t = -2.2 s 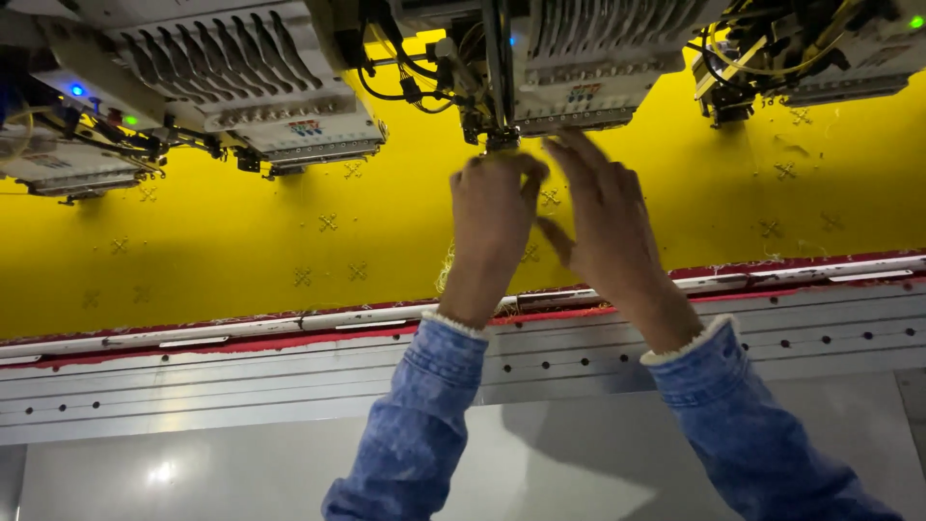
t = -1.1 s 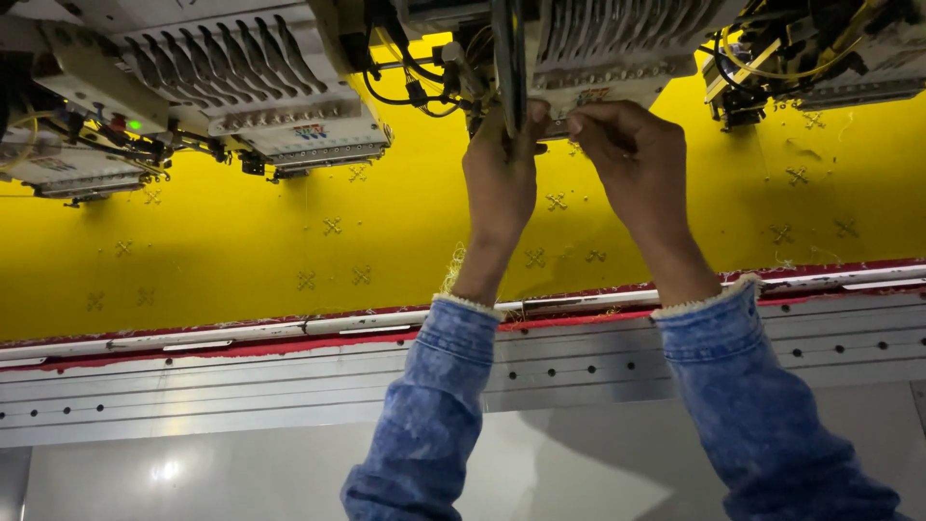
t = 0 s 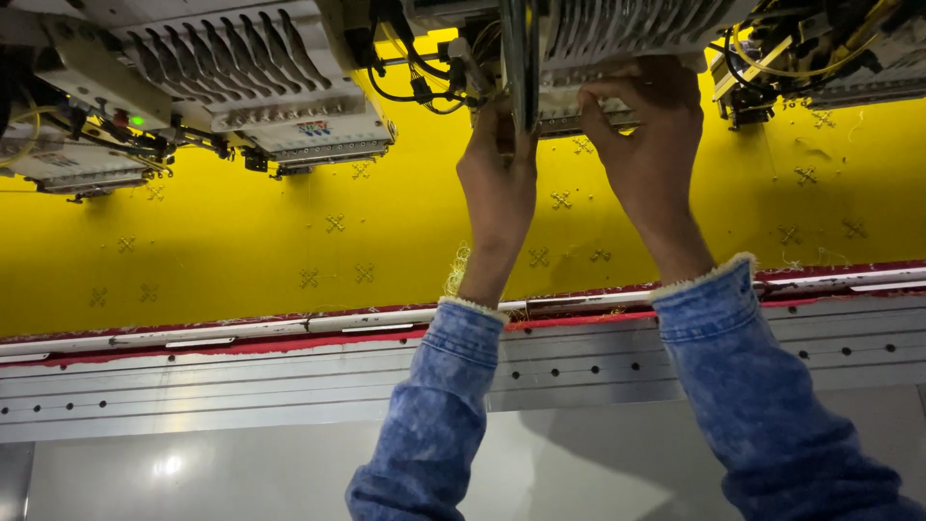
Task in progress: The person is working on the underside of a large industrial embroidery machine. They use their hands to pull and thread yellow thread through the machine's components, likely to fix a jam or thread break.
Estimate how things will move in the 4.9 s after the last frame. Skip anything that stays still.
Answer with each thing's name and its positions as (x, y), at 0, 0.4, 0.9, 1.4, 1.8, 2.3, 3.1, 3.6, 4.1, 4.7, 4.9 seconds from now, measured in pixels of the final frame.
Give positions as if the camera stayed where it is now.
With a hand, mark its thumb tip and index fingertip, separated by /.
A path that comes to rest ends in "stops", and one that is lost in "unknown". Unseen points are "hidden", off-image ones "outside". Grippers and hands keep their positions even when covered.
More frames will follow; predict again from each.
thin yellow thread: (561, 98) (561, 99) (565, 89) (566, 87) (565, 88) (544, 142) (577, 66) (576, 72) hidden hidden hidden
left hand: (530, 121)/(523, 101) (538, 124)/(525, 101) (540, 97)/(543, 113) (544, 94)/(538, 106) (546, 103)/(534, 101) (526, 163)/(520, 148) (541, 117)/(531, 106) (542, 123)/(537, 119) (571, 71)/(579, 9) (551, 65)/(568, 0) (556, 57)/outside
right hand: (584, 96)/(584, 93) (585, 91)/(584, 89) (581, 85)/(582, 85) (573, 85)/(580, 83) (579, 87)/(579, 85) (557, 160)/(553, 139) (622, 43)/(617, 37) (620, 36)/(618, 39) (629, 46)/(624, 35) (626, 42)/(633, 34) (636, 45)/(625, 36)

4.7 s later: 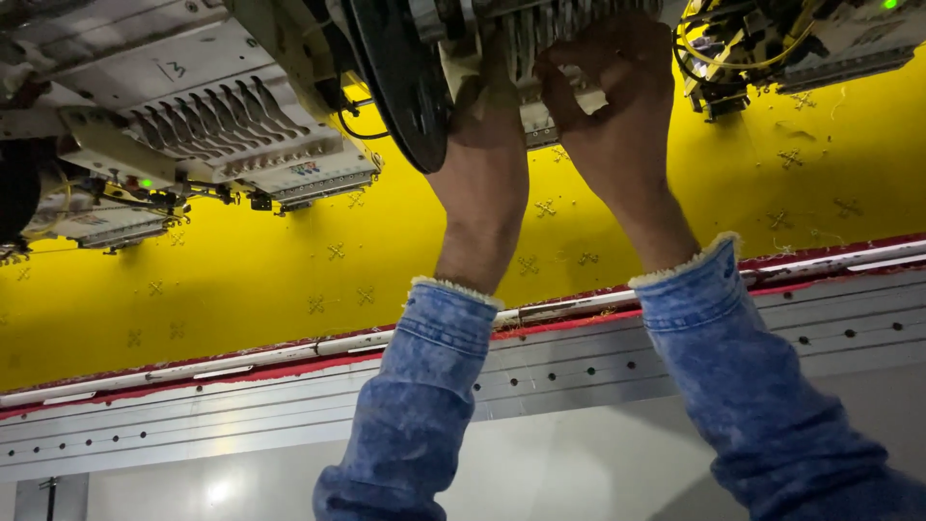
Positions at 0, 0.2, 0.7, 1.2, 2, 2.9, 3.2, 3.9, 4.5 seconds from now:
thin yellow thread: hidden hidden hidden hidden hidden (518, 74) (518, 74) (517, 73) (501, 119)
left hand: (496, 90)/(495, 34) (500, 83)/(496, 33) (510, 80)/(499, 36) (497, 85)/(497, 29) (506, 89)/(497, 33) (509, 97)/(494, 86) (485, 139)/(491, 48) (510, 108)/(500, 96) (490, 171)/(481, 167)
right hand: (550, 65)/(551, 59) (559, 67)/(544, 62) (557, 69)/(548, 61) (553, 59)/(548, 49) (548, 65)/(544, 63) (533, 65)/(531, 58) (535, 59)/(534, 55) (550, 56)/(543, 52) (547, 60)/(543, 64)

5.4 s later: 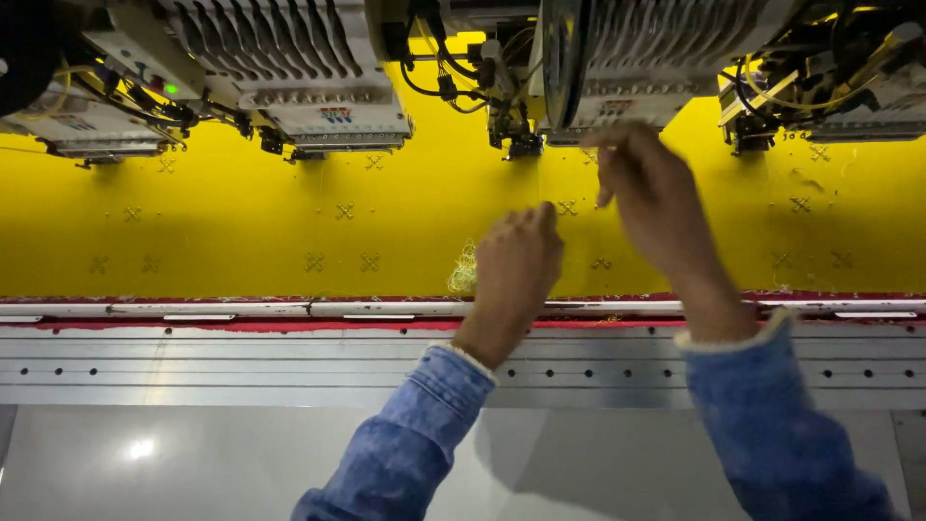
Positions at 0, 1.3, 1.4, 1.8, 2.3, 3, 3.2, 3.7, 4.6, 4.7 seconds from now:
thin yellow thread: (574, 177) (576, 136) (574, 129) hidden hidden (569, 203) (555, 180) (559, 140) stops
left hand: (549, 235)/(548, 224) (551, 128)/(560, 147) (556, 113)/(568, 139) (557, 114)/(571, 115) (559, 108)/(569, 114) (573, 195)/(573, 202) (551, 177)/(557, 187) (550, 150)/(553, 159) stops
right hand: (605, 155)/(587, 142) (587, 127)/(608, 149) (586, 114)/(591, 107) (600, 96)/(607, 87) (593, 104)/(607, 105) (571, 205)/(550, 179) (566, 179)/(558, 172) (575, 134)/(565, 136) (565, 131)/(566, 138) (568, 130)/(568, 138)

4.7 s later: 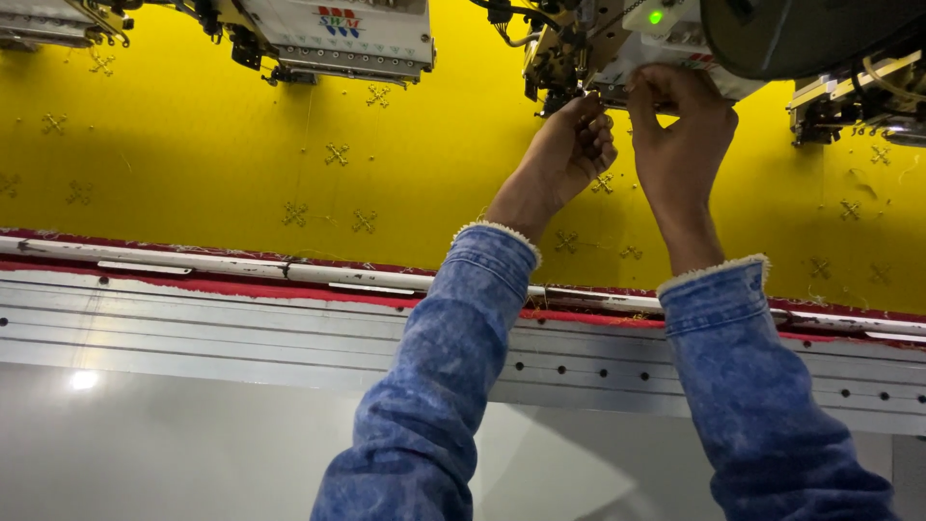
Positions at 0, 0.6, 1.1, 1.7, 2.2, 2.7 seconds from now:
right hand: (637, 78)/(633, 88) (638, 78)/(635, 87) (638, 78)/(635, 84) (622, 88)/(618, 92) (627, 85)/(629, 96) (618, 89)/(621, 92)

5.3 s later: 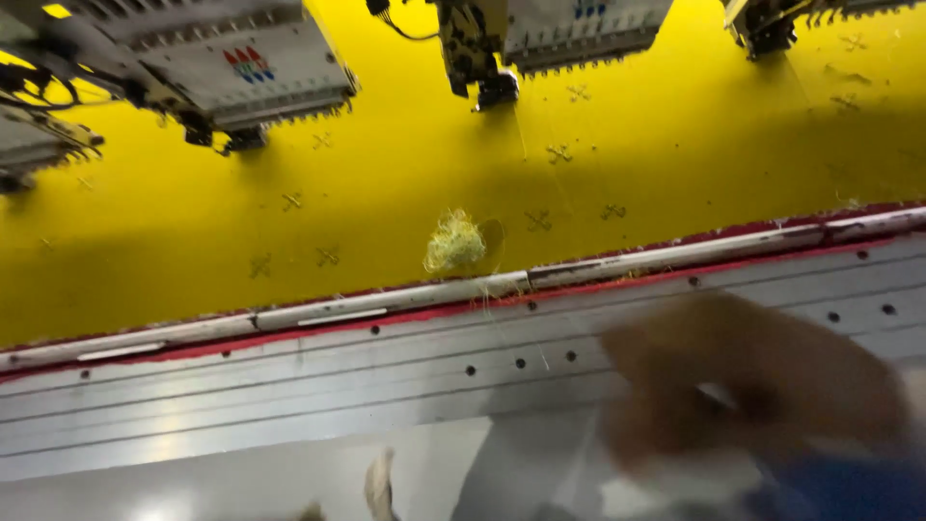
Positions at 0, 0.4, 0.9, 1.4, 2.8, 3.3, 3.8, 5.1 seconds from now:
right hand: (657, 456)/(639, 436) (515, 117)/(510, 120) (534, 99)/(555, 109) (531, 91)/(552, 102) unknown

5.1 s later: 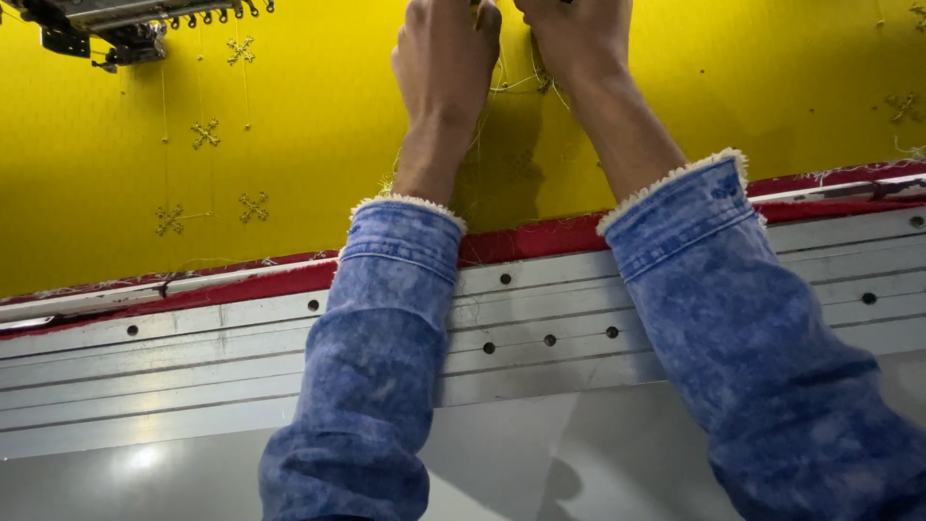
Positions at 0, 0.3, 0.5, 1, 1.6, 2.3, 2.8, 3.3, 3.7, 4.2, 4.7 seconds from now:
thin yellow thread: (503, 75) (504, 75) (503, 74) (504, 69) (498, 20) (514, 135) (526, 143) (528, 143) (524, 142) (513, 149) outside
left hand: (478, 17)/(466, 18) (479, 11)/(466, 20) outside (470, 1)/(469, 6) (283, 103)/(274, 87) (557, 485)/(572, 488) (573, 477)/(589, 481) (591, 472)/(614, 477) (596, 467)/(618, 473) (547, 421)/(566, 417) (517, 35)/(491, 28)
right hand: outside/(541, 1) outside outside (508, 7)/(514, 35) (500, 42)/(517, 33) (524, 13)/outside (530, 7)/outside (537, 6)/outside (539, 10)/outside (534, 13)/outside (562, 15)/outside

